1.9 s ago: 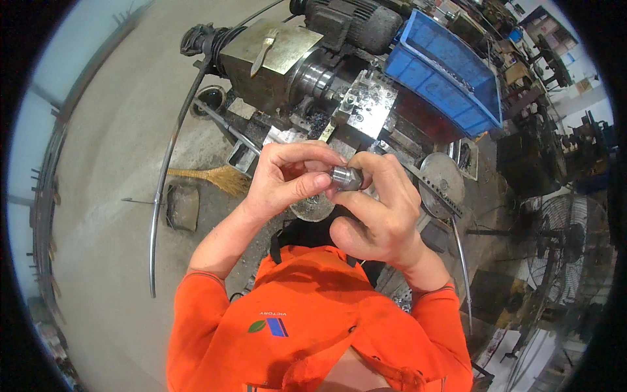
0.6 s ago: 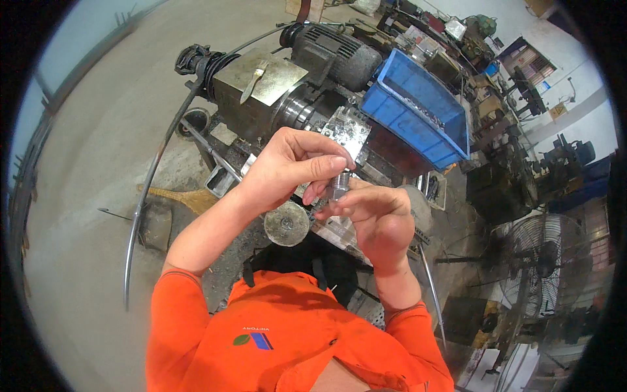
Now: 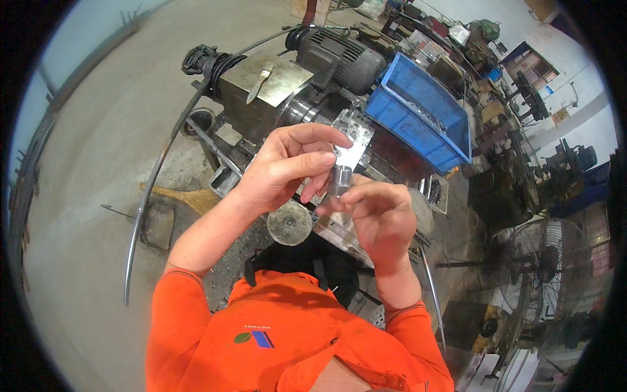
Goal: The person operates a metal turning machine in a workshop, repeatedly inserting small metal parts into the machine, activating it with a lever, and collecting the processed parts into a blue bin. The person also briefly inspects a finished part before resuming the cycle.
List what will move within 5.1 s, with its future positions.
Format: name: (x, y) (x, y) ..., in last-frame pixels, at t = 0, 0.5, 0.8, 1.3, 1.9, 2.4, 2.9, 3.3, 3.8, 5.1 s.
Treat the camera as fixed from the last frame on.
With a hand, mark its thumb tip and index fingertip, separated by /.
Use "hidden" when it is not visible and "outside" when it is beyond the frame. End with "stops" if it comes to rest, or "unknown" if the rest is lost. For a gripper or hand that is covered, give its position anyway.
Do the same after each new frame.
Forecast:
small shiny metal fitting: (340, 180) (339, 166) (336, 166) (324, 166) (327, 168) (327, 168) (329, 171) (329, 171) (332, 171) (428, 248)
left hand: (331, 158)/(347, 147) (319, 164)/(331, 144) (312, 167)/(326, 143) (303, 176)/(310, 149) (311, 181)/(315, 152) (311, 182)/(316, 154) (315, 184)/(318, 159) (317, 182)/(321, 159) (316, 176)/(326, 155) (310, 216)/(316, 208)
right hand: (366, 220)/(344, 197) (338, 215)/(331, 188) (331, 212)/(329, 188) (321, 211)/(321, 177) (324, 210)/(326, 175) (324, 208)/(328, 176) (328, 209)/(330, 177) (329, 209)/(331, 175) (330, 213)/(330, 176) (415, 263)/(419, 252)

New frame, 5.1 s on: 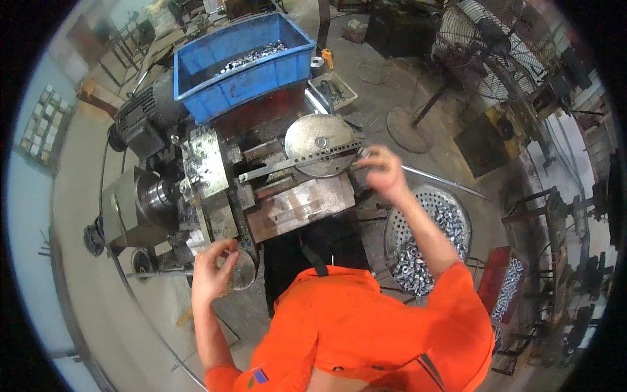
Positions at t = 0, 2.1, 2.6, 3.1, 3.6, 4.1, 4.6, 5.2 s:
small shiny metal fitting: hidden hidden hidden (396, 247) (397, 248) (304, 216) (255, 221) hidden
left hand: (235, 257)/(232, 247) (192, 243)/(190, 240) (187, 244)/(185, 241) (181, 247)/(178, 243) (184, 249)/(181, 245) (266, 222)/(274, 222) (244, 231)/(245, 240) (141, 326)/(135, 321)
right hand: (368, 177)/(360, 165) (550, 376)/outside (427, 231)/(423, 223) (405, 263)/(400, 255) (402, 260)/(398, 253) (334, 239)/(308, 227) (270, 246)/(254, 242) (187, 194)/(188, 187)

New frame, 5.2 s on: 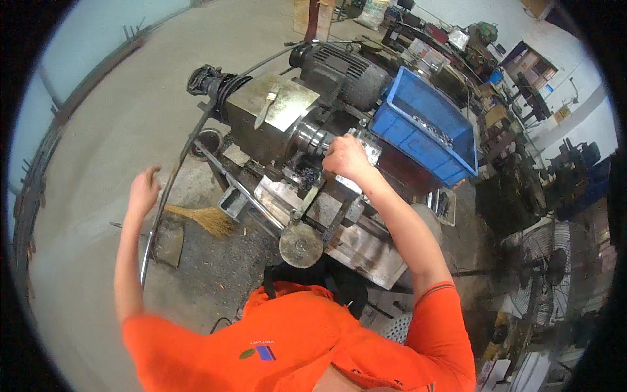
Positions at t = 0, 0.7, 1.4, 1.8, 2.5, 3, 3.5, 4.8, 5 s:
long steel clamping lever: (167, 191) (174, 181) (140, 163) (145, 153) (149, 171) stops
steel feed lever with large disc: (443, 308) (443, 308) (443, 308) (443, 308) (442, 309) (398, 316) (395, 316) (447, 307) (447, 307)
left hand: (161, 180)/(160, 170) (170, 219)/(167, 218) (121, 187)/(121, 185) (156, 160)/(156, 152) (216, 185)/(212, 177) (219, 159)/(219, 160) (217, 160)/(218, 164) (232, 207)/(225, 203) (226, 205)/(219, 199)
right hand: (333, 163)/(336, 159) (330, 153)/(334, 152) (331, 146)/(339, 151) (356, 169)/(355, 163) (436, 318)/(444, 312) (386, 333)/(385, 333) (382, 333)/(384, 331) (408, 298)/(411, 289) (408, 246)/(410, 234)

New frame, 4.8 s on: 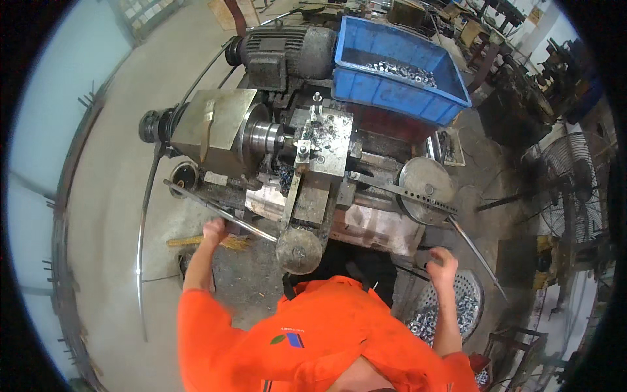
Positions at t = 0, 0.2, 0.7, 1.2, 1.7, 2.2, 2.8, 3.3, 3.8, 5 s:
small shiny metal fitting: (288, 140) (288, 140) (289, 134) (290, 127) (292, 120) hidden hidden hidden hidden hidden
small shiny metal fitting: hidden hidden hidden hidden hidden hidden hidden hidden (421, 309) (426, 291)
long steel clamping lever: (142, 230) (142, 230) (140, 228) (146, 215) (160, 232) (160, 202) (155, 191) (152, 207) stops
left hand: (233, 225)/(225, 223) (225, 227)/(217, 224) (143, 249)/(137, 254) (152, 246)/(146, 254) (168, 249)/(164, 249) (167, 227)/(167, 226) (158, 225)/(160, 224) (159, 225)/(159, 226) (157, 226)/(158, 226) (155, 223)/(156, 221)
right hand: (433, 262)/(434, 251) (414, 213)/(412, 198) (283, 157)/(287, 147) (279, 155)/(281, 147) (298, 135)/(304, 129) (403, 83)/(396, 69) (434, 305)/(434, 306) (411, 320)/(415, 316) (416, 319)/(418, 313) (416, 302)/(418, 298)

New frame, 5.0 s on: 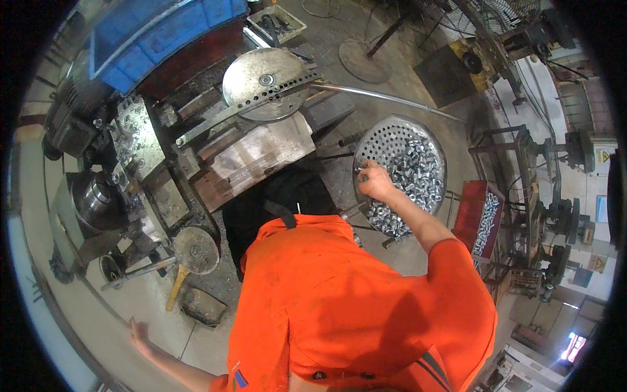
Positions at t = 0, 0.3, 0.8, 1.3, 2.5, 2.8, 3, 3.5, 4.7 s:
small shiny metal fitting: (362, 169) (361, 167) (332, 125) (109, 183) stops
long steel clamping lever: (116, 314) (117, 316) (118, 324) (130, 335) (115, 345) stops
steel feed lever with large disc: (390, 99) (390, 99) (390, 99) (390, 99) (390, 99) (390, 99) (390, 99) (382, 116) (383, 99)
left hand: (131, 319)/(132, 316) (132, 320)/(131, 316) (135, 322)/(135, 321) (162, 334)/(164, 338) (129, 343)/(126, 344) (168, 264)/(163, 266) (164, 265)/(160, 262) (123, 283)/(127, 280) (126, 264)/(132, 264)
right hand: (363, 185)/(362, 179) (363, 185)/(362, 179) (345, 148)/(325, 139) (127, 178)/(116, 176) (123, 177)/(119, 171) (248, 107)/(235, 100) (337, 98)/(326, 91) (393, 132)/(396, 124) (391, 107)/(396, 94)

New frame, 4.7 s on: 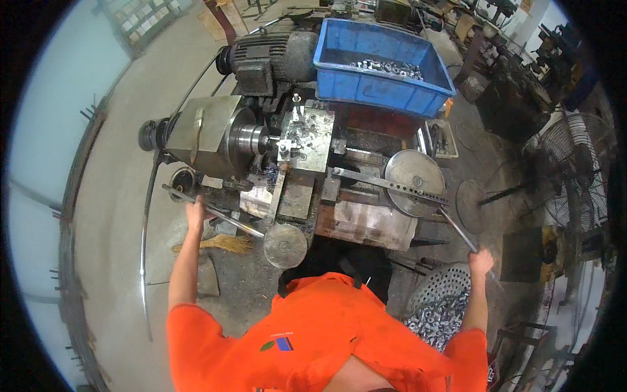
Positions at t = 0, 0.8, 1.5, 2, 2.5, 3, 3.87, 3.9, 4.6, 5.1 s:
small shiny metal fitting: (272, 141) (272, 141) (272, 141) (273, 133) (273, 125) hidden hidden hidden hidden hidden
long steel clamping lever: (143, 230) (143, 230) (143, 230) (139, 232) (160, 237) (163, 220) (155, 209) (154, 209) (156, 208) (160, 217)
left hand: (202, 194)/(205, 199) (229, 225)/(223, 222) (138, 224)/(135, 222) (135, 243)/(142, 254) (170, 248)/(168, 254) (163, 233)/(164, 233) (154, 226)/(158, 225) (153, 226)/(156, 225) (156, 224)/(158, 227) (162, 232)/(163, 232)
right hand: (472, 257)/(481, 249) (408, 268)/(411, 255) (298, 149)/(290, 137) (264, 156)/(268, 149) (282, 137)/(286, 131) (396, 145)/(394, 123) (443, 304)/(447, 303) (443, 304)/(447, 302) (436, 299)/(436, 298) (442, 269)/(441, 265)

